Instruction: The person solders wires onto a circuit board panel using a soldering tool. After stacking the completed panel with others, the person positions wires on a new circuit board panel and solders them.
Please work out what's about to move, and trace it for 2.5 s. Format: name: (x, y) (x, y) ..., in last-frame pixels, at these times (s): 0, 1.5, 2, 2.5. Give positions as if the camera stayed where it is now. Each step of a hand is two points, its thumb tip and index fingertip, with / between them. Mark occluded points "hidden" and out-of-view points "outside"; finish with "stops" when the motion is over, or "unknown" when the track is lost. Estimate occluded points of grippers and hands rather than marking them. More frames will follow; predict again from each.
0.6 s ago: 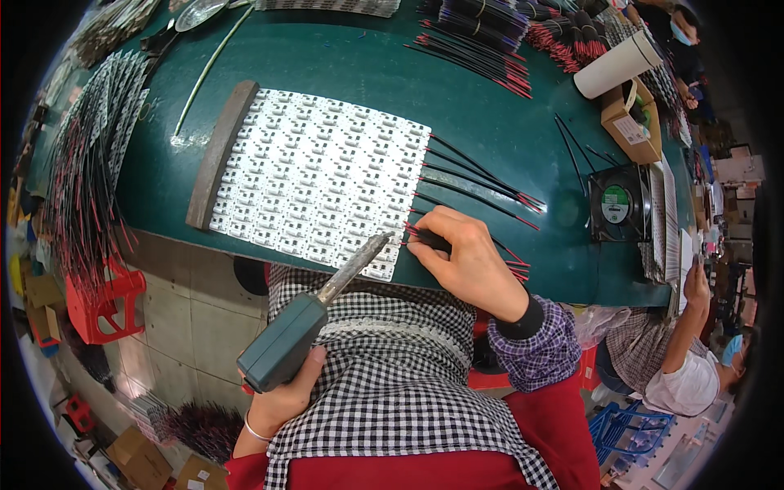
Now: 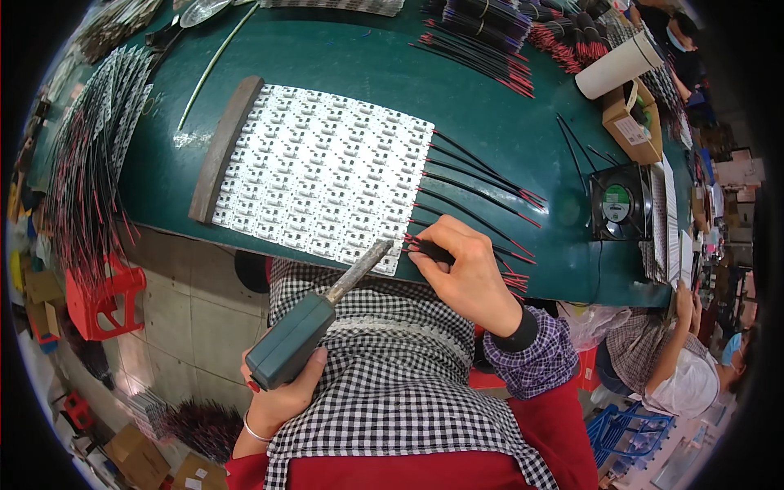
dark green soldering gun: (304, 325) (299, 331) (284, 333) (292, 335)
left hand: (321, 352)/(311, 337) (317, 358)/(307, 343) (309, 358)/(294, 339) (311, 359)/(301, 345)

